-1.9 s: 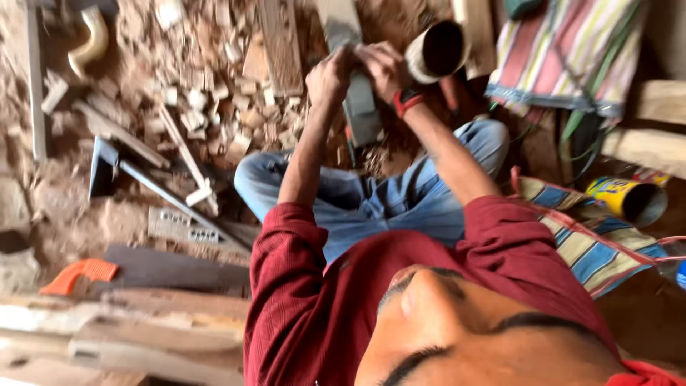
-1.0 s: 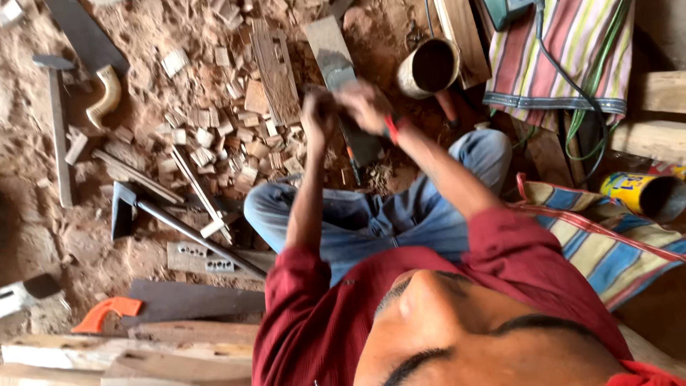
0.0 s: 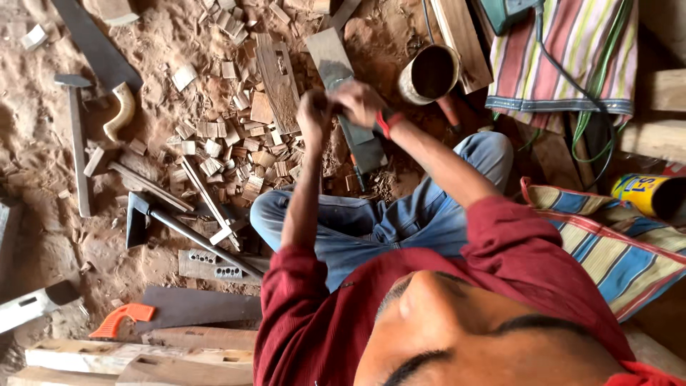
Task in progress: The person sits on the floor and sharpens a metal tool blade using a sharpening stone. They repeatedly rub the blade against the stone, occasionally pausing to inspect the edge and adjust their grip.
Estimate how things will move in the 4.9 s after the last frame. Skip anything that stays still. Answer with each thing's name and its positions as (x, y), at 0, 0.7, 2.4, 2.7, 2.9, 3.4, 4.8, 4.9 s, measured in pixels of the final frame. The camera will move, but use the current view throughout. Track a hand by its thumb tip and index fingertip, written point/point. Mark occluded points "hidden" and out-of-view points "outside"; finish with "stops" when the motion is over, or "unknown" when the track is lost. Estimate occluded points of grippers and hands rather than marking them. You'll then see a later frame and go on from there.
metal blade in sharpening holder: (330, 100) (345, 126) (355, 99) (366, 131) (356, 93) (356, 91) (361, 106) (355, 85)
left hand: (331, 92)/(325, 92) (348, 118)/(339, 111) (349, 107)/(342, 118) (354, 129)/(368, 117) (349, 98)/(360, 87) (346, 96)/(356, 85) (350, 109)/(362, 95) (352, 91)/(361, 81)
right hand: (339, 104)/(320, 95) (354, 129)/(335, 114) (378, 110)/(360, 94) (375, 135)/(369, 114) (373, 94)/(359, 77) (369, 101)/(357, 87) (374, 116)/(363, 101) (369, 98)/(360, 84)

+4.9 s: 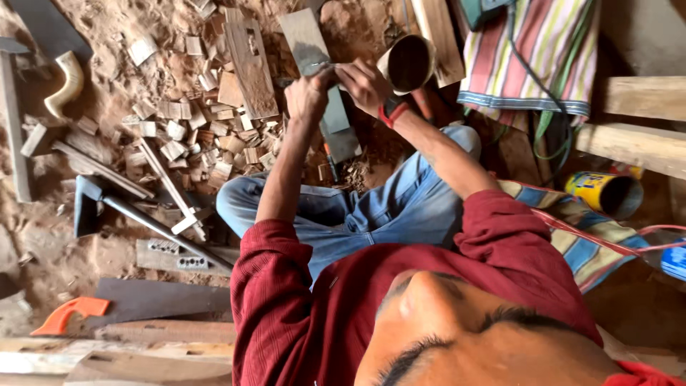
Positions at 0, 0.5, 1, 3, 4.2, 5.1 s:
metal blade in sharpening holder: (327, 71) (326, 70) (328, 71) hidden (334, 119) (337, 120)
left hand: (324, 77)/(333, 67) (321, 74)/(331, 68) (326, 72)/(336, 61) (313, 84)/(318, 81) (326, 115)/(337, 99) (332, 107)/(344, 98)

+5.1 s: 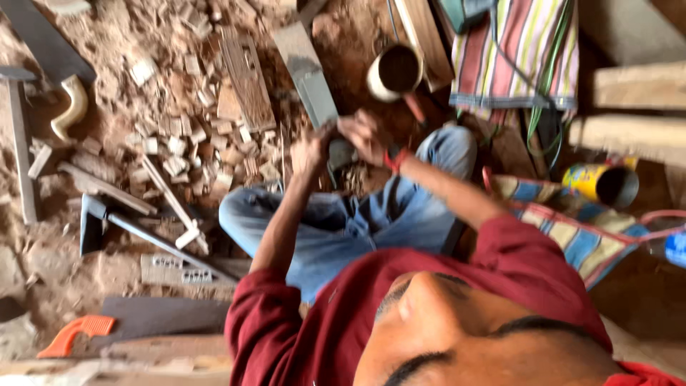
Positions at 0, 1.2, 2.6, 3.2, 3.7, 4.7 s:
metal blade in sharpening holder: (331, 128) (305, 97) (302, 106) (301, 85) (309, 86) (318, 90)
left hand: (326, 115)/(337, 106) (304, 100)/(305, 90) (307, 108)/(299, 97) (305, 96)/(298, 86) (311, 96)/(306, 88) (321, 96)/(324, 86)
right hand: (340, 119)/(327, 107) (318, 105)/(302, 93) (315, 113)/(299, 105) (317, 96)/(288, 89) (326, 98)/(301, 89) (335, 99)/(318, 88)

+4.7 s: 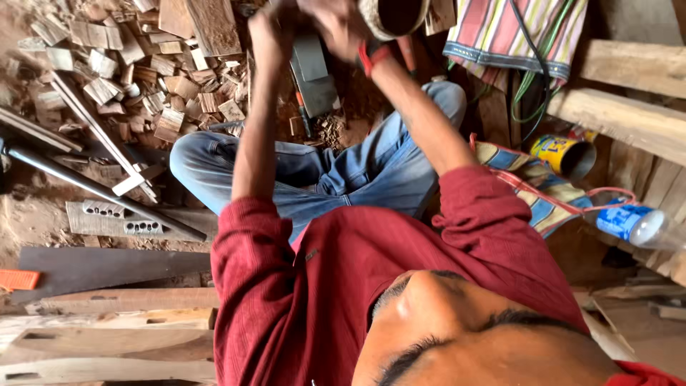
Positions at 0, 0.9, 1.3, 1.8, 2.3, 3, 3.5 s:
metal blade in sharpening holder: (295, 9) (307, 3) (307, 21) (291, 15) (283, 15) (399, 57) hidden
left hand: (297, 17)/(302, 4) (306, 5)/outside (302, 23)/(309, 11) (294, 33)/(294, 17) (284, 30)/(285, 12) (230, 72)/(228, 60) (266, 62)/(258, 51)
right hand: (315, 25)/(296, 6) (334, 24)/(306, 1) (335, 30)/(315, 8) (319, 31)/(299, 13) (304, 26)/(282, 3) (419, 54)/(409, 40) unknown

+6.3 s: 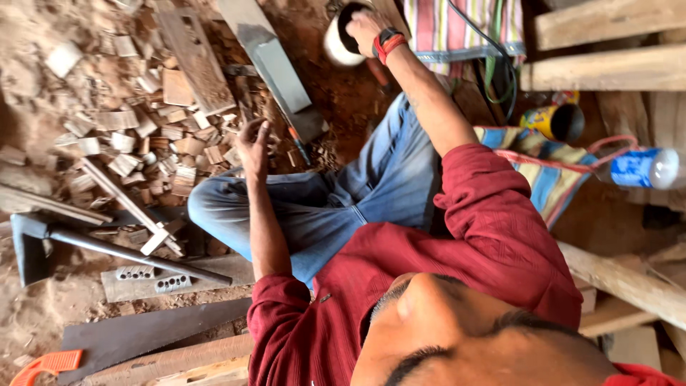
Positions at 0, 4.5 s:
left hand: (267, 120)/(266, 115) (288, 43)/(222, 12)
right hand: (358, 37)/(351, 32) (281, 58)/(270, 37)

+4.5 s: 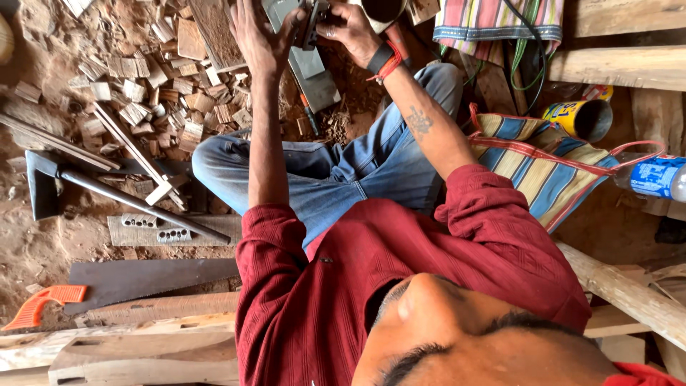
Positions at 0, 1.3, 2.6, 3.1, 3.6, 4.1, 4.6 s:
metal blade in sharpening holder: (311, 24) (308, 18) hidden hidden (329, 32) (340, 34) (341, 30)
left hand: (307, 3)/outside (318, 1)/outside (288, 48)/(288, 54) (289, 65)/(288, 75) (286, 63)/(287, 69) stops

